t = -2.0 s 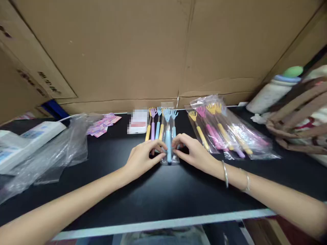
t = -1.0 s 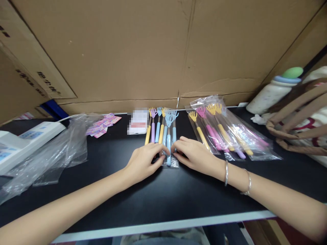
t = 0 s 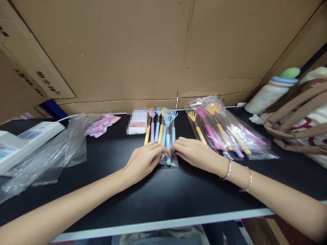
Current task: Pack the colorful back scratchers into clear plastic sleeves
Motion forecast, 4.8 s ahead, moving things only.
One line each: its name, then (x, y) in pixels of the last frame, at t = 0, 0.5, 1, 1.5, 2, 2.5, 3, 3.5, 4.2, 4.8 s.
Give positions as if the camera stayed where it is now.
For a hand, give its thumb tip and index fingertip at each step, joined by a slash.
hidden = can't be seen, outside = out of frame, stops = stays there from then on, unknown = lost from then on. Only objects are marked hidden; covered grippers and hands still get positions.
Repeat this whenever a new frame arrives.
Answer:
blue back scratcher in clear sleeve: (168, 139) (168, 139) (166, 135) (167, 137) (167, 136) (166, 137) (164, 136) (168, 133) (201, 113) (216, 124)
left hand: (160, 153)/(168, 156) (161, 155)/(164, 157) (162, 150)/(162, 151) (165, 154)/(163, 154) (164, 155)/(164, 155) (162, 156)/(163, 156) (163, 154)/(163, 156) (161, 150)/(166, 152) (160, 153)/(166, 159) (161, 155)/(166, 163)
right hand: (176, 151)/(174, 154) (178, 150)/(175, 154) (179, 151)/(173, 148) (175, 156)/(173, 150) (180, 152)/(175, 152) (172, 150)/(173, 152) (172, 156)/(171, 157) (178, 151)/(175, 153) (220, 125)/(219, 126) (230, 137)/(228, 137)

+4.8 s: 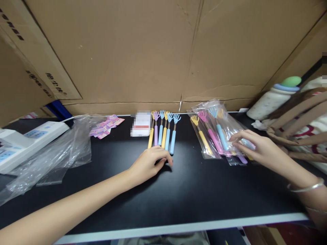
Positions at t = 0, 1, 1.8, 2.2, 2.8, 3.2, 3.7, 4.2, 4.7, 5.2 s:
clear plastic sleeve: hidden hidden (48, 155) (62, 145) (96, 119) (140, 143) (151, 160) (146, 170) (143, 174) (140, 175)
clear plastic sleeve: hidden hidden hidden (55, 155) (60, 168) (60, 168) (60, 168) (67, 165) (58, 158) (58, 144)
left hand: (164, 158)/(169, 166) (157, 148)/(157, 152) (99, 129)/(90, 122) (81, 129)/(86, 121) (94, 119)/(104, 121) (129, 145)/(135, 147) (140, 160)/(148, 165) (114, 159)/(118, 144) (106, 142)/(106, 126) (98, 129)/(90, 116)
right hand: (233, 143)/(232, 143) (170, 179)/(170, 184) (175, 171)/(172, 174) (177, 171)/(176, 177) (185, 155)/(179, 158) (183, 149)/(185, 131) (188, 141)/(187, 141) (192, 137)/(196, 141) (190, 144)/(190, 148) (191, 150)/(187, 154)

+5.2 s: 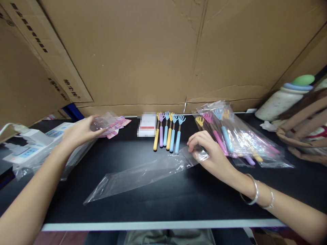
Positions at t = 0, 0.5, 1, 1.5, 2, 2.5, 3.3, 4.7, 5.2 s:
clear plastic sleeve: (147, 173) (144, 175) (147, 168) (148, 162) (147, 160) (164, 147) (190, 139) (176, 142) (172, 139)
clear plastic sleeve: (74, 143) (70, 152) (70, 152) (70, 152) (70, 152) hidden hidden hidden hidden
left hand: (107, 129)/(100, 118) (140, 145)/(142, 136) (148, 159)/(147, 159) (147, 154)/(147, 154) (149, 148)/(147, 149) (167, 139)/(162, 137) (179, 168)/(177, 156) (170, 157)/(171, 143) (171, 155)/(164, 137)
right hand: (196, 150)/(192, 153) (194, 150)/(190, 153) (193, 141)/(185, 146) (196, 136)/(184, 133) (197, 131)/(191, 128) (191, 142)/(185, 138) (191, 141)/(194, 140) (184, 146)/(181, 138) (182, 153)/(181, 139)

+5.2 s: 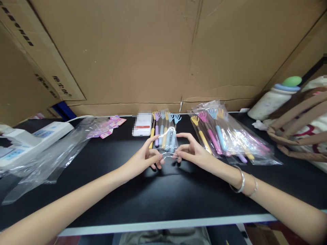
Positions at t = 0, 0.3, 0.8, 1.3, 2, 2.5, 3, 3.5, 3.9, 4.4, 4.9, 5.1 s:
left hand: (166, 155)/(160, 136) (166, 155)/(159, 136) (166, 154)/(162, 139) (167, 156)/(167, 152) (161, 167)/(169, 157) (162, 163)/(165, 162) (165, 164)/(165, 164) (163, 164)/(164, 164) (161, 165)/(162, 165) (162, 161)/(162, 162) (159, 160)/(159, 162) (159, 161)/(159, 162)
right hand: (177, 152)/(176, 138) (177, 152)/(178, 142) (175, 157)/(178, 149) (183, 164)/(168, 162) (174, 164)/(171, 162) (173, 165)/(171, 164) (173, 167)/(172, 165) (173, 166)/(174, 167) (174, 165)/(173, 165) (179, 150)/(173, 145) stops

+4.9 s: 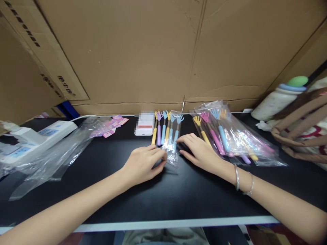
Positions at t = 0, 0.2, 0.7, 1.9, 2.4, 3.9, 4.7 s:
clear plastic sleeve: (173, 139) (171, 141) (170, 141) (167, 142) (169, 143) (167, 137) (167, 138)
blue back scratcher: (177, 133) (177, 133) (177, 133) (183, 134) (185, 135) (187, 126) (191, 132)
left hand: (161, 160)/(162, 161) (161, 160)/(162, 161) (162, 160)/(162, 161) (163, 163)/(163, 164) (165, 165)/(164, 166) (161, 155)/(167, 152) (161, 157)/(166, 158)
right hand: (181, 150)/(177, 144) (183, 150)/(177, 143) (181, 150)/(173, 147) (186, 147)/(186, 145) (188, 149)/(187, 148) (186, 138)/(185, 131) (187, 143)/(186, 140)

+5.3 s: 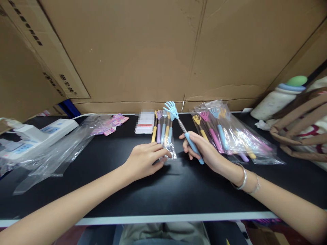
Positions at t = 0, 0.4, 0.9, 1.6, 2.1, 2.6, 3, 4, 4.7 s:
clear plastic sleeve: (167, 136) (169, 133) (166, 128) (165, 129) (165, 129) (162, 128) (162, 127) (162, 124) (160, 126)
blue back scratcher: (185, 133) (185, 133) (188, 136) (192, 161) (186, 159) (180, 155) (180, 156) (181, 154) (186, 148)
left hand: (163, 156)/(168, 157) (165, 147)/(168, 148) (163, 144)/(164, 144) (162, 143)/(163, 144) (160, 142)/(163, 143) (158, 140)/(161, 141) (157, 137)/(159, 139) (156, 135)/(158, 135) (156, 135)/(156, 134)
right hand: (189, 134)/(181, 139) (186, 137)/(184, 139) (185, 148)/(190, 143) (200, 167)/(199, 163) (199, 167)/(188, 160) (194, 170)/(181, 159) (194, 172)/(182, 158) (193, 167)/(182, 156) (195, 163)/(185, 150)

